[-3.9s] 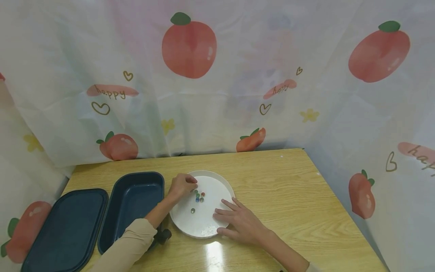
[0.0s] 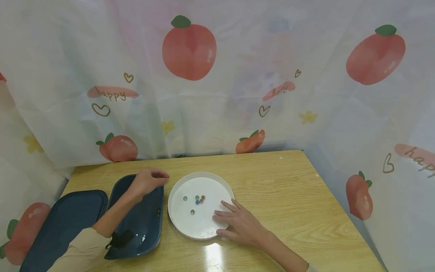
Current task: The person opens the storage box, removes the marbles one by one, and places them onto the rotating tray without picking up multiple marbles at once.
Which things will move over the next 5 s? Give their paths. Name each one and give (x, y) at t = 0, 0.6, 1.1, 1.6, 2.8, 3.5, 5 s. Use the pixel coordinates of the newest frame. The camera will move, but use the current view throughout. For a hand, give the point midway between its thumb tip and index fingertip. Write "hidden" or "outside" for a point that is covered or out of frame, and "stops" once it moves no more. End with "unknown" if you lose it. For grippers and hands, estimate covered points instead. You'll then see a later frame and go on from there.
yellow glass marble: (167, 180) (189, 178) (194, 182) (197, 186) (200, 192) stops
left hand: (176, 178) (197, 177) (203, 180) (205, 184) (208, 189) (208, 185) (167, 195)

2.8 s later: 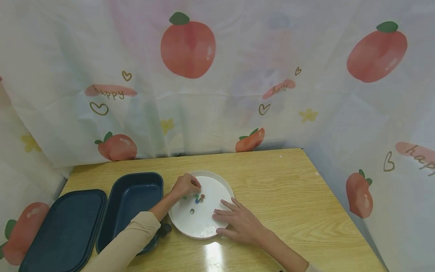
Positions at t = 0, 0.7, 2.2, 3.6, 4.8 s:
dark brownish glass marble: (158, 210) (158, 210) (158, 210) (157, 207) (167, 182)
left hand: (208, 188) (207, 184) (166, 194) (166, 207) (175, 181)

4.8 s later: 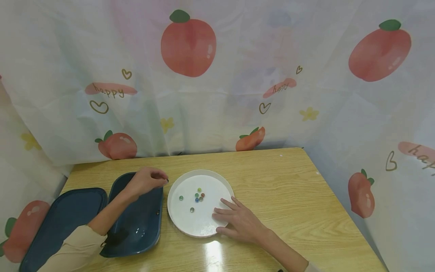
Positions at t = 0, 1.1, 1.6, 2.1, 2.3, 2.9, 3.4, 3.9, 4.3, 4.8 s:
dark brownish glass marble: (167, 181) (196, 179) (198, 183) (197, 185) (196, 185) (197, 186) (196, 187) (197, 187) (196, 187) (189, 187)
left hand: (175, 180) (204, 177) (206, 181) (205, 183) (205, 183) (205, 185) (205, 186) (205, 186) (204, 181) (200, 170)

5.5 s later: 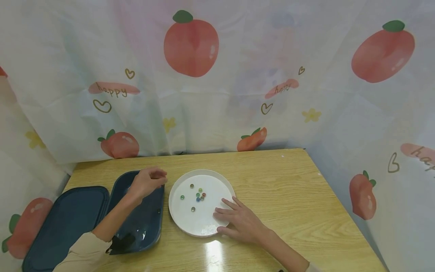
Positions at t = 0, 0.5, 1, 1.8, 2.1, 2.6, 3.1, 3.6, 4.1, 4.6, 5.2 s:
dark glass marble: hidden (159, 212) (159, 212) (159, 208) (159, 209) (159, 206) (157, 189) (171, 180) (187, 174) (198, 178) (201, 182)
left hand: (176, 177) (168, 192) (167, 201) (167, 208) (167, 209) (166, 205) (166, 188) (178, 179) (195, 175) (207, 177) (209, 181)

